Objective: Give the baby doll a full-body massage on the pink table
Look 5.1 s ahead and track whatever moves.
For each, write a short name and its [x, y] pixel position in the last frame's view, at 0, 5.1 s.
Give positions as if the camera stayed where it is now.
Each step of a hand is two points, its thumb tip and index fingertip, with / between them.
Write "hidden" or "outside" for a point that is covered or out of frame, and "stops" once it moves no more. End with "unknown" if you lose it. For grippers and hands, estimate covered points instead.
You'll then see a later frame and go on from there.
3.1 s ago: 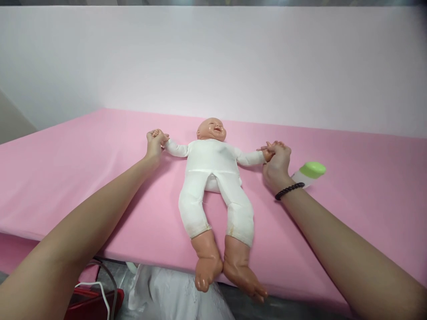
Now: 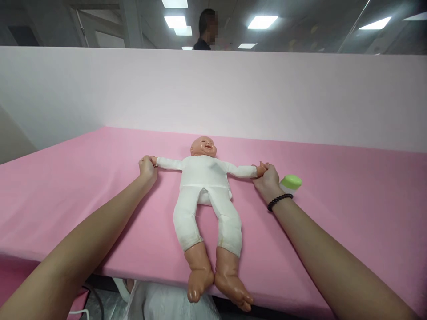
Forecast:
left hand: [154, 160]/[148, 161] [161, 160]/[158, 160]
right hand: [262, 166]/[266, 164] [251, 168]/[258, 166]

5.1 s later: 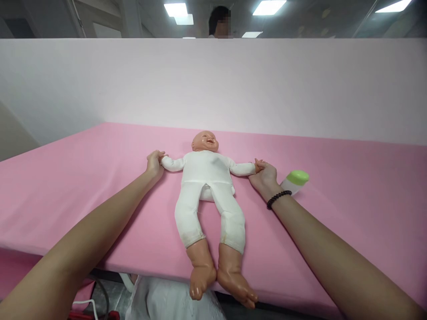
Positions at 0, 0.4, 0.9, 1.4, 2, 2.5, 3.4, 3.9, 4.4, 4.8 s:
left hand: [162, 156]/[159, 155] [160, 149]/[151, 148] [173, 148]/[174, 152] [173, 150]/[169, 146] [177, 180]/[173, 178] [176, 158]/[176, 152] [170, 146]/[167, 146] [172, 165]/[173, 165] [177, 178]/[179, 179] [163, 143]/[163, 143]
right hand: [255, 164]/[262, 162] [257, 154]/[261, 152] [248, 146]/[236, 151] [239, 150]/[238, 151] [249, 195]/[246, 190] [254, 164]/[253, 159] [236, 152]/[239, 152] [253, 170]/[245, 171] [245, 186]/[237, 188] [244, 150]/[243, 149]

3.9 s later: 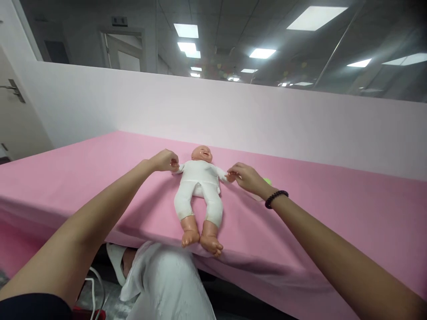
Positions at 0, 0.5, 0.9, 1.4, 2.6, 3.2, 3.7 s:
left hand: [176, 168]/[176, 168] [178, 177]/[180, 178] [169, 151]/[169, 151] [168, 158]/[167, 159] [174, 172]/[177, 170] [175, 155]/[171, 156] [170, 156]/[164, 155]
right hand: [234, 175]/[228, 176] [227, 186]/[222, 188] [231, 162]/[230, 161] [231, 169]/[231, 169] [228, 178]/[224, 179] [229, 168]/[227, 168] [233, 163]/[233, 162]

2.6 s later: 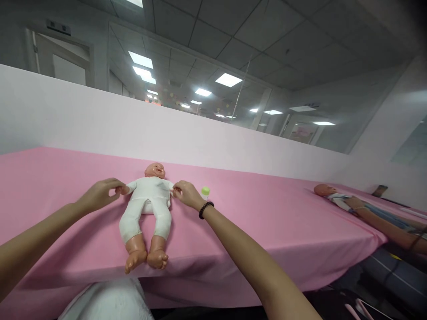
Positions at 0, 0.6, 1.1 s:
left hand: [122, 192]/[126, 189] [125, 174]/[122, 176] [119, 175]/[112, 175]
right hand: [177, 191]/[174, 192] [181, 182]/[179, 182] [183, 178]/[183, 176]

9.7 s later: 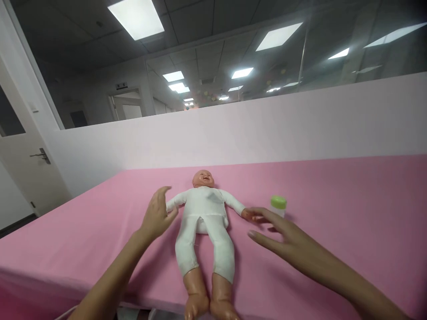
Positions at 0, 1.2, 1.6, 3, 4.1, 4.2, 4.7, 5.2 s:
right hand: [251, 229]/[250, 211] [234, 183]/[238, 184] [241, 189]/[244, 187] [243, 184]/[252, 181] [230, 183]/[240, 174] [221, 186]/[226, 174] [235, 182]/[245, 176] [230, 183]/[238, 173]

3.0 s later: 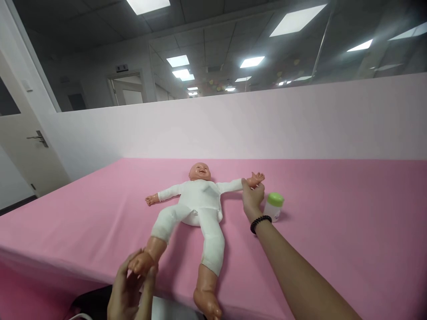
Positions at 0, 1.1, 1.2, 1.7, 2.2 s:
right hand: [242, 179]/[251, 176] [228, 177]/[239, 169] [219, 179]/[226, 168] [233, 177]/[244, 171] [229, 177]/[238, 168]

